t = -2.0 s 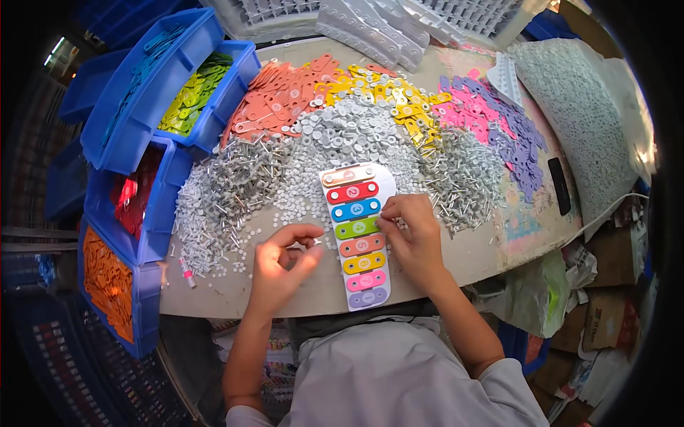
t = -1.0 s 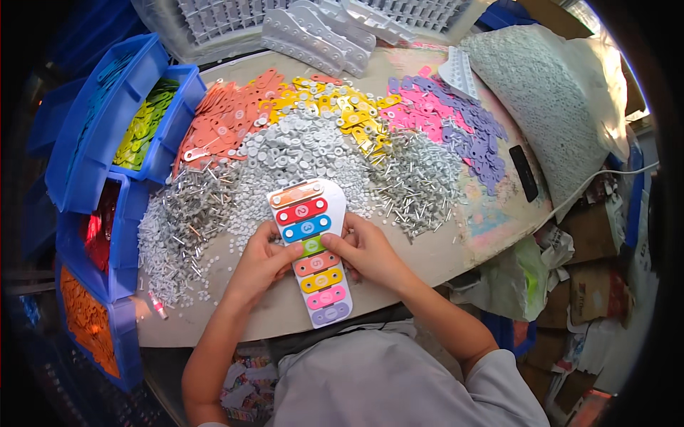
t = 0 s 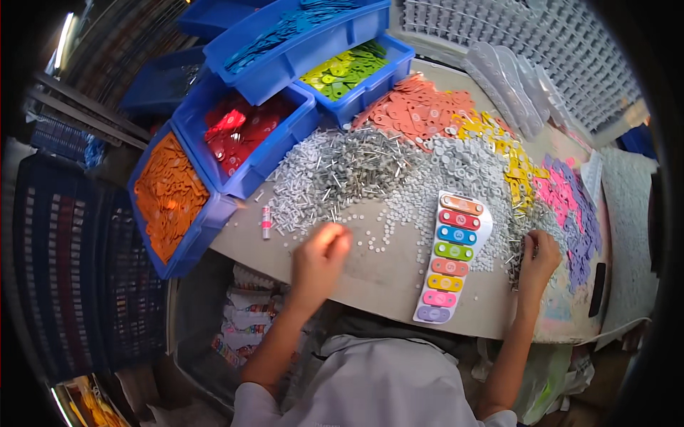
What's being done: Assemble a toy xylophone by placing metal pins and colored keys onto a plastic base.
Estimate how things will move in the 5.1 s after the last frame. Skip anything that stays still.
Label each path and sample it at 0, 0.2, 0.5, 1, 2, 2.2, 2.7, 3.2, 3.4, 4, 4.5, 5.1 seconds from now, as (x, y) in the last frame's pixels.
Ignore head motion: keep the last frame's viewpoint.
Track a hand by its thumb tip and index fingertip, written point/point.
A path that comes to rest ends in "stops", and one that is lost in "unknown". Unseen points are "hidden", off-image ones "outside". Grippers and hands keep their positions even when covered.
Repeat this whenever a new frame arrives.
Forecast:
small white-headed pin: hidden hidden hidden (479, 256) hidden hidden hidden (463, 268) stops
small white-headed pin: hidden hidden hidden hidden hidden hidden hidden hidden hidden (525, 263) (456, 282) hidden
left hand: (347, 238)/(345, 234) (290, 214)/(290, 211) (298, 207)/(298, 203) (286, 194)/(287, 190) (432, 265)/(420, 236) (441, 265)/(433, 239) (440, 265)/(437, 243) (379, 264)/(379, 257) (305, 233)/(304, 231) (288, 226)/(287, 222) (417, 282)/(419, 276) (427, 284)/(427, 281)
right hand: (529, 240)/(532, 237) (534, 239)/(536, 239) (520, 255)/(522, 255) (480, 261)/(485, 259) (455, 267)/(458, 281) (451, 267)/(451, 288) (450, 266)/(446, 283) (535, 229)/(534, 224) (532, 227)/(532, 224) (519, 251)/(522, 243) (458, 287)/(465, 283) (451, 288)/(459, 293)

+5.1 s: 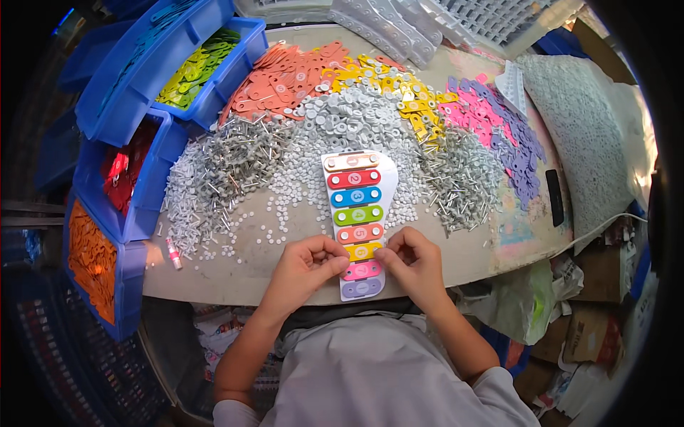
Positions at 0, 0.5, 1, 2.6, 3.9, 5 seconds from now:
small white-headed pin: hidden hidden hidden (412, 227) hidden (377, 268)
left hand: (347, 258)/(348, 255) (347, 255)/(341, 239) (350, 252)/(333, 221) (197, 240)/(193, 239) (351, 278)/(349, 268) (338, 272)/(329, 247)
right hand: (379, 252)/(390, 255) (377, 249)/(386, 247) (370, 252)/(374, 247) (419, 230)/(417, 226) (376, 270)/(386, 271) (402, 232)/(406, 237)

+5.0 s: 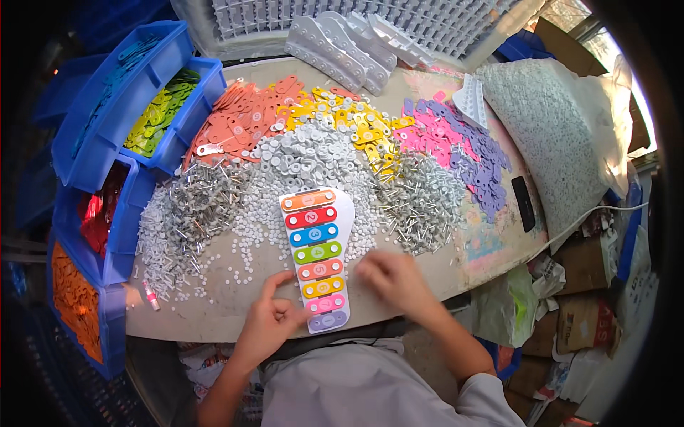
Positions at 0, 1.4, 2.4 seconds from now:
small white-headed pin: hidden (353, 300) (346, 317)
left hand: (304, 306)/(294, 283) (173, 288)/(170, 287) (316, 329)/(320, 322)
right hand: (363, 263)/(368, 266) (358, 299)/(361, 299) (345, 317)/(359, 306)

